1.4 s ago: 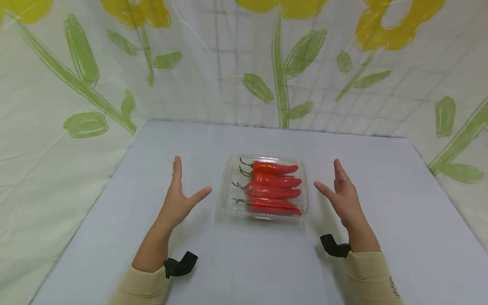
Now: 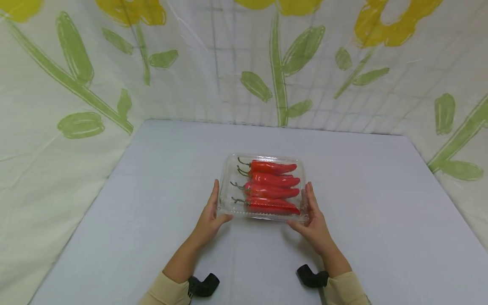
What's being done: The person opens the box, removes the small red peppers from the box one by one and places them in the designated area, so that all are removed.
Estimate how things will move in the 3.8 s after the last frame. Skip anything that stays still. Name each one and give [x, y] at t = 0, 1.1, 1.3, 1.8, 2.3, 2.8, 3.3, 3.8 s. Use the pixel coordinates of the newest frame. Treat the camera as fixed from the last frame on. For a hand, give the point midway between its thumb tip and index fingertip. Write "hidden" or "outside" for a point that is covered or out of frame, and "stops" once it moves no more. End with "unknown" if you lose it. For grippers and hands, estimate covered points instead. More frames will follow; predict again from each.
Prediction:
clear plastic clamshell box: [264, 187] [264, 186] [263, 185] [264, 184] [264, 183] [264, 180] [264, 178] [265, 168]
left hand: [221, 197] [221, 198] [221, 197] [219, 198] [218, 196] [214, 184] [214, 165] [219, 154]
right hand: [294, 202] [297, 202] [298, 201] [297, 200] [298, 199] [305, 187] [305, 165] [298, 148]

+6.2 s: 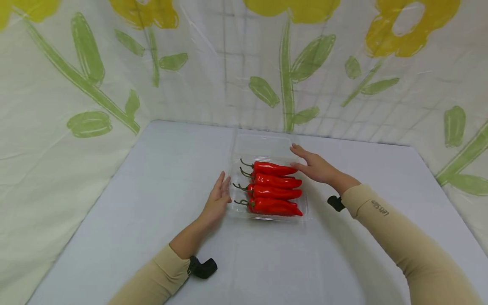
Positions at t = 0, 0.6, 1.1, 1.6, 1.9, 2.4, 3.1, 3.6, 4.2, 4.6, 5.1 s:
red pepper: [273, 169] [273, 168] [272, 169] [273, 168] [272, 167] [271, 168] [275, 158] [278, 157] [297, 144] [308, 142] [319, 143]
right hand: [287, 157] [269, 170] [269, 168] [270, 169] [269, 169] [266, 169] [271, 160] [275, 158] [294, 144] [305, 141] [315, 143]

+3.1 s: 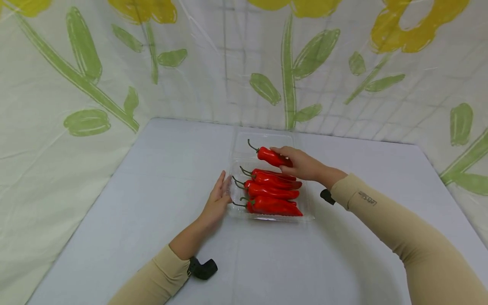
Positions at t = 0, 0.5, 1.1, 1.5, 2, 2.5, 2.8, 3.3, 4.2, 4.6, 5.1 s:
red pepper: [276, 158] [279, 156] [299, 143] [311, 141] [321, 142] [325, 143] [325, 145] [319, 151] [316, 152] stops
right hand: [273, 159] [276, 157] [296, 143] [307, 140] [318, 141] [325, 142] [323, 144] [317, 149] [318, 154] [315, 152] [315, 147]

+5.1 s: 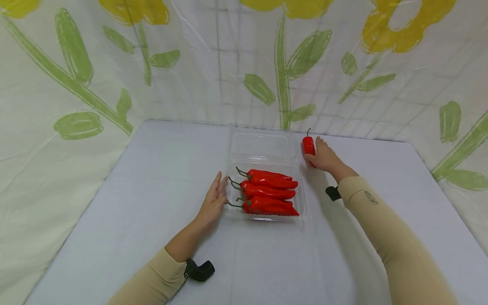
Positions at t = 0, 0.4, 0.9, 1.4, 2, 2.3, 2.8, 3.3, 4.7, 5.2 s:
red pepper: [271, 180] [271, 180] [271, 180] [271, 180] [271, 180] [271, 181] [270, 179] [271, 179] [294, 160] [312, 154]
right hand: [310, 146] [297, 149] [277, 167] [267, 175] [265, 181] [265, 181] [267, 182] [267, 179] [292, 157] [313, 148]

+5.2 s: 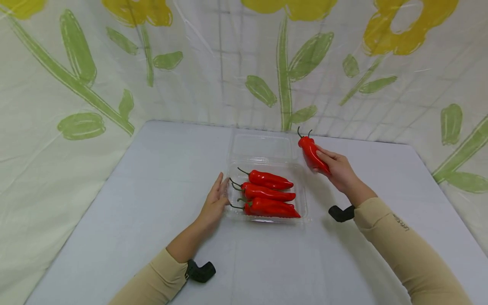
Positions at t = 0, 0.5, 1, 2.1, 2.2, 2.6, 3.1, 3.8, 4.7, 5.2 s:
red pepper: [313, 156] [331, 150] [335, 150] [331, 152] stops
right hand: [314, 149] [332, 145] [334, 144] [332, 149] unknown

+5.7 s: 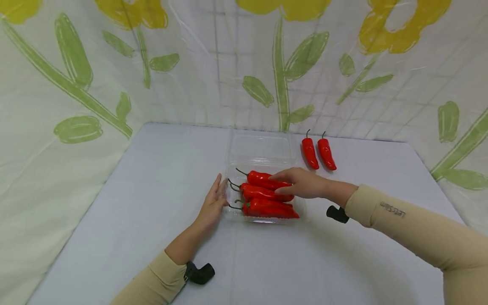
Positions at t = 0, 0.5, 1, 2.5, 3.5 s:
red pepper: [266, 194] [266, 194] [266, 194] [264, 190] [271, 181]
right hand: [270, 187] [263, 194] [259, 197] [256, 192] [269, 177]

